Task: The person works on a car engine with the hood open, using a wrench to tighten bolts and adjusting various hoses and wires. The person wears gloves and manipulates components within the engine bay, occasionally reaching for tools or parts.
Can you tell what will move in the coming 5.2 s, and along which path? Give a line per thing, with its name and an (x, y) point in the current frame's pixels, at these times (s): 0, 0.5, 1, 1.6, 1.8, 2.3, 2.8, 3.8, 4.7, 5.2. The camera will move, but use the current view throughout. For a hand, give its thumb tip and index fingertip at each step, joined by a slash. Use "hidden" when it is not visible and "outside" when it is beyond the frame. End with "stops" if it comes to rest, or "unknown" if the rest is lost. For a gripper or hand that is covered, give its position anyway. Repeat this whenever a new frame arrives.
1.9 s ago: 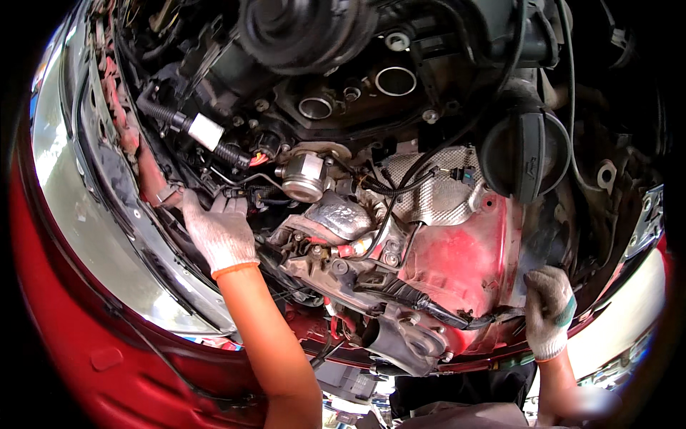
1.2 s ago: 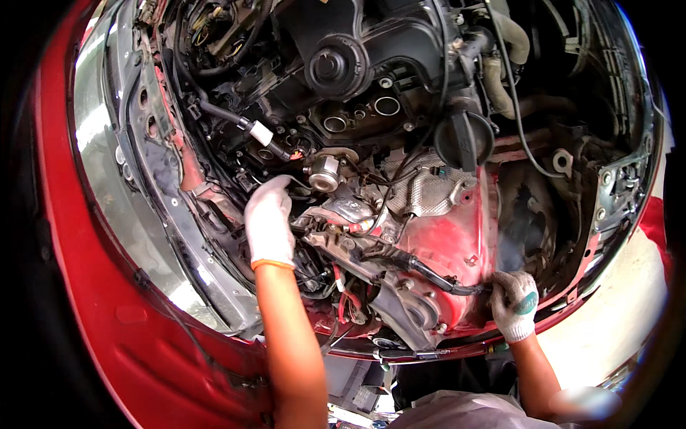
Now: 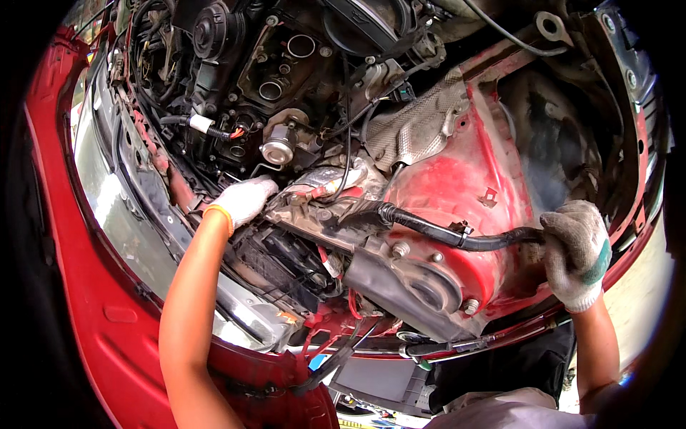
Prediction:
left hand: (268, 190)/(269, 191) (228, 209)/(228, 196) (238, 204)/(234, 199) (233, 208)/(234, 199) (236, 210)/(235, 199) (234, 210)/(233, 195) (235, 208)/(235, 205) (235, 210)/(235, 203) (251, 196)/(242, 186) (255, 184)/(245, 176)
right hand: (555, 239)/(552, 219) (556, 263)/(553, 234) (563, 269)/(560, 235) (559, 250)/(552, 228) (559, 252)/(552, 229) (553, 259)/(548, 230) (560, 253)/(551, 229) (555, 257)/(550, 228) (280, 207)/(282, 199) (301, 204)/(305, 193)

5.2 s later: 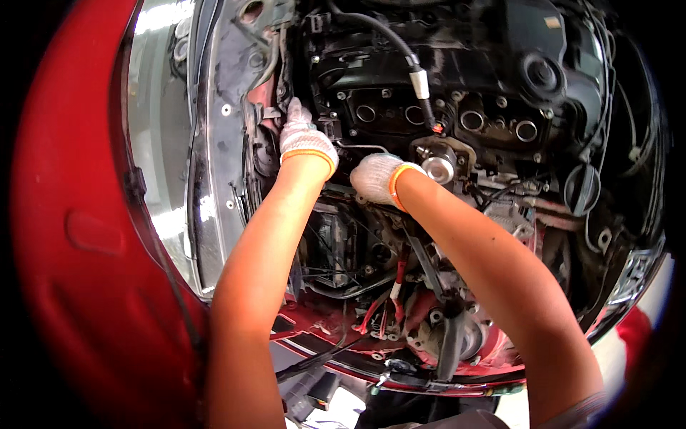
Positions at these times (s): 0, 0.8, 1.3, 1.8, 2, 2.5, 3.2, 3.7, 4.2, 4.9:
left hand: (320, 145)/(308, 126) (302, 137)/(318, 151) (310, 144)/(331, 142) (386, 170)/(371, 165) (376, 166)/(362, 156) (380, 137)/(374, 145) (366, 144)/(358, 150) (360, 142)/(355, 143) (374, 136)/(370, 141) (363, 147)/(360, 153)
right hand: (360, 202)/(366, 193) (354, 189)/(354, 184) (359, 170)/(357, 165) outside outside outside outside outside outside outside

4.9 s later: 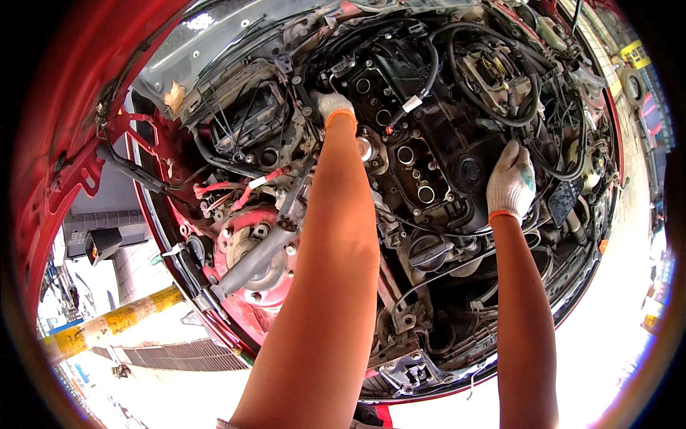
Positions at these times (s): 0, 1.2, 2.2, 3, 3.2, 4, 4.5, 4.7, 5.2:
left hand: (344, 109)/(337, 109) (344, 109)/(338, 106) (300, 93)/(302, 84) (313, 100)/(309, 96) (310, 99)/(304, 91) (304, 98)/(300, 88) (338, 125)/(336, 114) (329, 125)/(326, 112) (351, 113)/(349, 111)

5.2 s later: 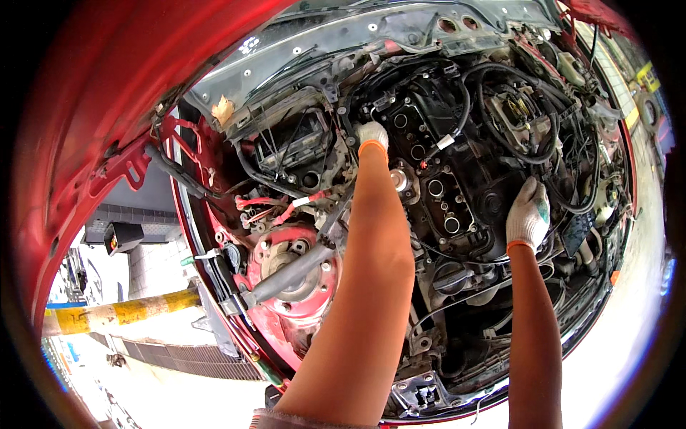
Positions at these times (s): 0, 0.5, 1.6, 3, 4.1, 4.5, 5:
left hand: (391, 143)/(389, 141) (377, 134)/(375, 136) (387, 124)/(380, 118) (388, 91)/(390, 104) (391, 91)/(397, 104) (393, 82)/(392, 101) (403, 92)/(398, 110)

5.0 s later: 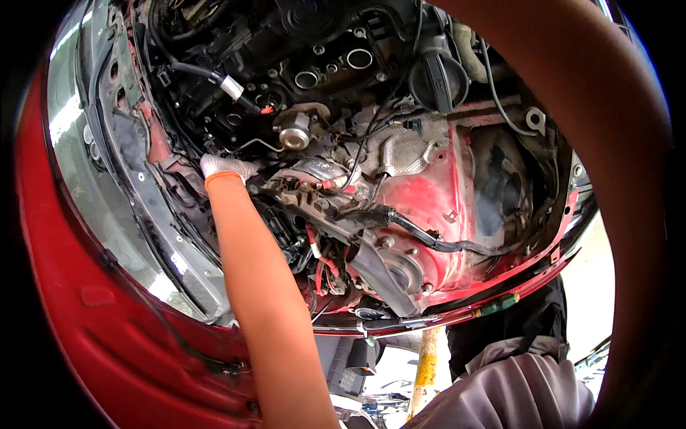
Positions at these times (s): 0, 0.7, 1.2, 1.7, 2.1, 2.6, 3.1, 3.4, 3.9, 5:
left hand: (210, 129)/(236, 125) (216, 146)/(235, 140) (226, 143)/(235, 131) (216, 145)/(226, 126) (232, 145)/(235, 131) (215, 146)/(225, 132) stops
right hand: outside outside (256, 183)/(259, 178) (258, 182)/(259, 166) (252, 176)/(257, 167) (249, 184)/(252, 172) (253, 191)/(254, 183) (254, 190)/(256, 190) (261, 192)/(262, 187) (260, 186)/(260, 170)

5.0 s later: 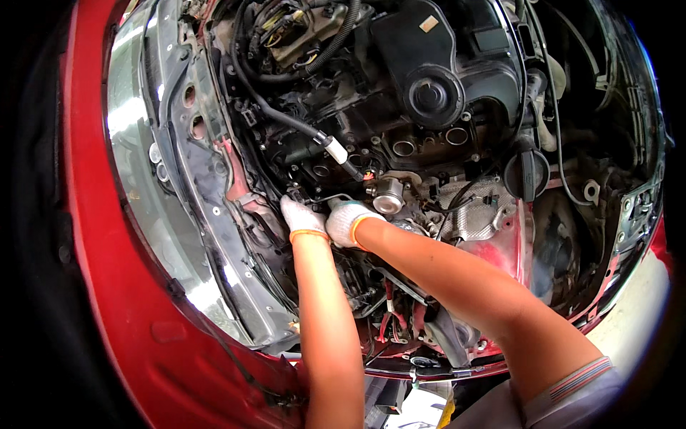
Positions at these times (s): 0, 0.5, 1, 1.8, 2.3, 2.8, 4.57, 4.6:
left hand: (289, 187)/(305, 169) (310, 195)/(307, 179) (290, 194)/(300, 178) (295, 184)/(311, 172) (293, 186)/(306, 170) (320, 198)/(310, 181) (289, 185)/(304, 174) (289, 185)/(305, 174)
right hand: (336, 233)/(335, 217) (333, 237)/(330, 232) (334, 243)/(332, 240) (335, 242)/(329, 239) (341, 233)/(337, 233) (331, 231)/(327, 227) (338, 259)/(331, 253) (340, 258)/(333, 253)

